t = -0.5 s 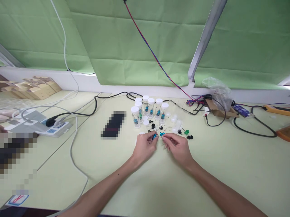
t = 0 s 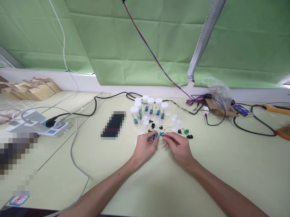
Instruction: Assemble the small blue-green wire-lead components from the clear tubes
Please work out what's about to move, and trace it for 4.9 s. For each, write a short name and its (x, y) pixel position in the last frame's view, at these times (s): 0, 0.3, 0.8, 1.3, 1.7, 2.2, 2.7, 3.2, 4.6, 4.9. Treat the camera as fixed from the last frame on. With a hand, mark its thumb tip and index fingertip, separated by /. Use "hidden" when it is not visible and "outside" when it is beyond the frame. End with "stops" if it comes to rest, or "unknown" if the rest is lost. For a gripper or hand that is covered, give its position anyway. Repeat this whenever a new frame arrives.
left hand: (159, 137)/(160, 138) (162, 137)/(163, 140) (164, 139)/(165, 137) (164, 138)/(164, 138) (163, 137)/(161, 136) (161, 135)/(159, 132) (159, 135)/(158, 131) (160, 135)/(158, 129) (161, 136)/(160, 132) (162, 136)/(160, 132)

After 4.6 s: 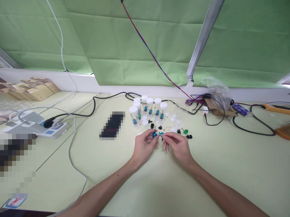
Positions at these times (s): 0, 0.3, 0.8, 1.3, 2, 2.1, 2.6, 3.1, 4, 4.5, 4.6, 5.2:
right hand: (164, 137)/(162, 137) (165, 135)/(163, 136) (165, 136)/(162, 134) (164, 137)/(163, 135) (165, 135)/(163, 137) (166, 134)/(163, 137) (167, 133)/(162, 137) (169, 131)/(162, 137) (167, 133)/(165, 134) (166, 137)/(164, 135) stops

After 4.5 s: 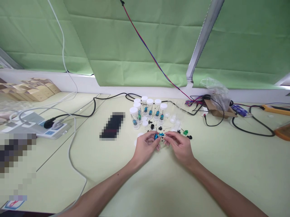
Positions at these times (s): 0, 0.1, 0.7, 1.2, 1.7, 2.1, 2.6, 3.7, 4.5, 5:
right hand: (166, 138)/(164, 135) (166, 138)/(164, 136) (166, 138)/(165, 141) (166, 138)/(164, 141) (165, 138)/(163, 143) (165, 138)/(162, 139) (166, 139)/(160, 138) (165, 143)/(161, 143) (167, 138)/(163, 142) (166, 134)/(165, 140)

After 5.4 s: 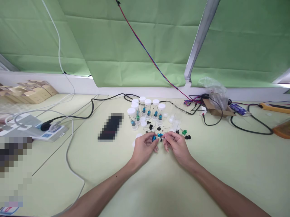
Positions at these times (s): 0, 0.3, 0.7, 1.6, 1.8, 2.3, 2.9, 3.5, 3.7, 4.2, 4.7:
right hand: (165, 134)/(163, 139) (165, 134)/(164, 136) (163, 138)/(163, 136) (165, 139)/(162, 143) (164, 139)/(164, 146) (162, 136)/(165, 145) (162, 136)/(164, 144) (162, 139)/(160, 140) (163, 139)/(157, 138) (162, 141)/(158, 140) (163, 143)/(157, 141)

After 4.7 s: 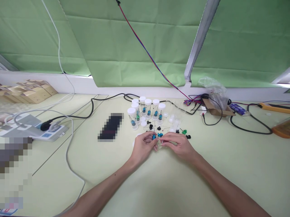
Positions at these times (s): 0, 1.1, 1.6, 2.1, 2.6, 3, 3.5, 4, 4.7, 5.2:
right hand: (163, 143)/(157, 140) (164, 141)/(159, 143) (163, 138)/(162, 144) (165, 135)/(163, 140) (166, 134)/(164, 137) (167, 133)/(165, 136) (165, 136)/(164, 136) (164, 139)/(162, 137) (168, 140)/(161, 139) (167, 139)/(160, 140)

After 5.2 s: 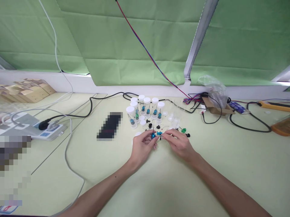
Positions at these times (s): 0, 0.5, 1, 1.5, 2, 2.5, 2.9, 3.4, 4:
right hand: (166, 138)/(159, 138) (165, 138)/(159, 139) (161, 136)/(161, 142) (161, 136)/(162, 141) (163, 134)/(162, 135) (161, 137)/(160, 134) (162, 137)/(158, 139) (164, 139)/(158, 139) (163, 136)/(161, 140)

